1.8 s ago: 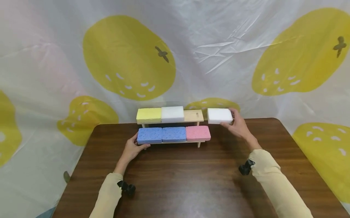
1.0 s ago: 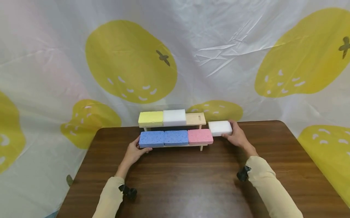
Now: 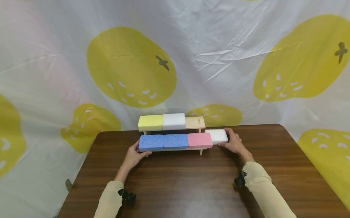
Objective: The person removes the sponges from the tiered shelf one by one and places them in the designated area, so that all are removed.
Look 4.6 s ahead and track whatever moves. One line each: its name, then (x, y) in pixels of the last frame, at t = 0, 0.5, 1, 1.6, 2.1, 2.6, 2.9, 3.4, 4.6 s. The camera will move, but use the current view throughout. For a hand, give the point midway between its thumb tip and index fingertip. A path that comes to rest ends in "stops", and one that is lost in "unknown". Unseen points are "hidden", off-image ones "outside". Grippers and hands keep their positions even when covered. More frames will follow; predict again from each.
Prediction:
right hand: (221, 134) (223, 135) (228, 130) (220, 125) (214, 126) (211, 127) (205, 125) (194, 123) (184, 119)

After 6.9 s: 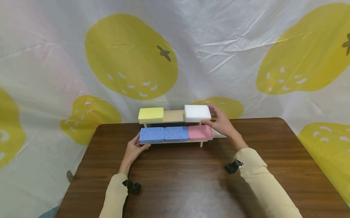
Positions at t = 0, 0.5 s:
white sponge: (197, 113) (207, 115)
right hand: (204, 113) (213, 116)

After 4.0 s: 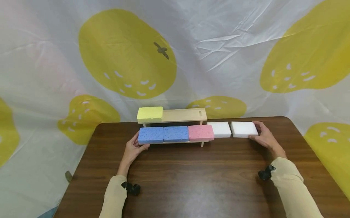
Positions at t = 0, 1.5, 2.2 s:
right hand: (248, 128) (244, 121) (221, 118)

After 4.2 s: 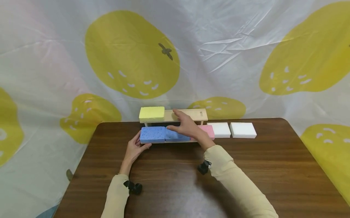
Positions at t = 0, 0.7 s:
right hand: (173, 118) (165, 114)

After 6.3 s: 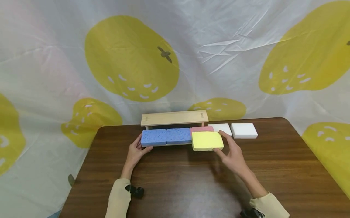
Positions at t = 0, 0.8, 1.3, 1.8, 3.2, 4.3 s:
yellow sponge: (207, 140) (226, 141) (235, 141) (229, 147) (220, 147) (220, 147)
right hand: (216, 139) (233, 140) (241, 140) (235, 145) (231, 141) (210, 134)

